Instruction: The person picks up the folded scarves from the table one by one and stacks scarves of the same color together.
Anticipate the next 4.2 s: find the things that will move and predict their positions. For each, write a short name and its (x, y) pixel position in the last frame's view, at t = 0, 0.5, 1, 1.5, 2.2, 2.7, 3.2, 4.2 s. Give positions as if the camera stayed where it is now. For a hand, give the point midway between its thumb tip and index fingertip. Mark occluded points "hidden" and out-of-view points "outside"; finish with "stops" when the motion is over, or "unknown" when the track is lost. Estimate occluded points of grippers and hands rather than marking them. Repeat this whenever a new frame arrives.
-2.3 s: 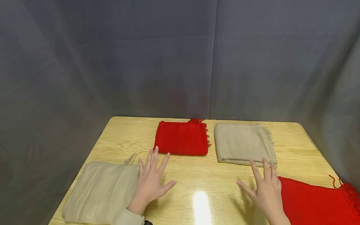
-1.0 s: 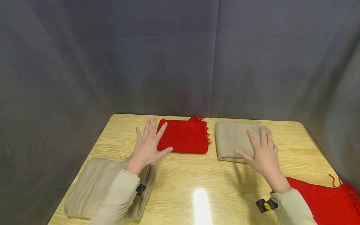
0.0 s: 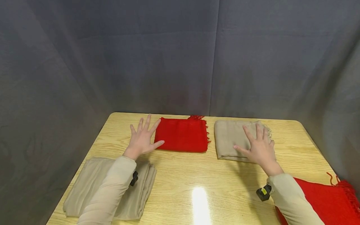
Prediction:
right hand: (236, 135) (236, 131) (232, 130) (228, 129) (219, 128) (214, 127) (209, 128) (202, 130)

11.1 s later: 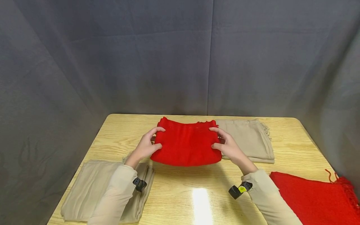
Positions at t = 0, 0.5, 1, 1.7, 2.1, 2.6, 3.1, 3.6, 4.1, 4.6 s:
folded red scarf: (187, 144) (189, 147) (190, 151) (194, 157) (195, 161) (197, 166) (199, 173) (200, 182) (200, 185) (199, 186)
left hand: (165, 136) (166, 139) (167, 143) (168, 148) (169, 152) (172, 157) (173, 164) (177, 171) (177, 174) (175, 176)
right hand: (209, 136) (212, 138) (214, 142) (217, 147) (218, 152) (221, 158) (222, 165) (221, 175) (222, 179) (224, 181)

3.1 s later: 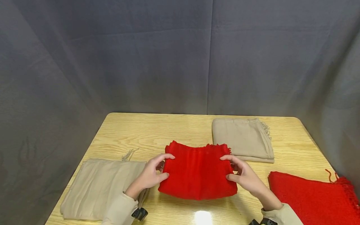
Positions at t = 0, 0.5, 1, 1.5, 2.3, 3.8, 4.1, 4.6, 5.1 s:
folded red scarf: (198, 173) (199, 181) (199, 184) stops
left hand: (173, 163) (176, 170) (176, 173) (175, 175) (171, 172) (191, 162) (196, 162) (203, 160) (214, 161)
right hand: (221, 165) (221, 174) (221, 178) (223, 181) (231, 180) (256, 177) (261, 176) (268, 175) (278, 177)

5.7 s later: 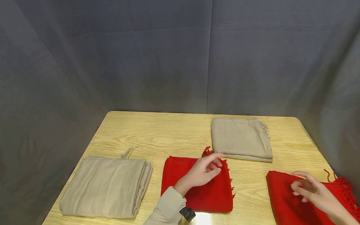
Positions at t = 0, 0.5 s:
left hand: (222, 160) (230, 160)
right hand: (284, 175) (296, 177)

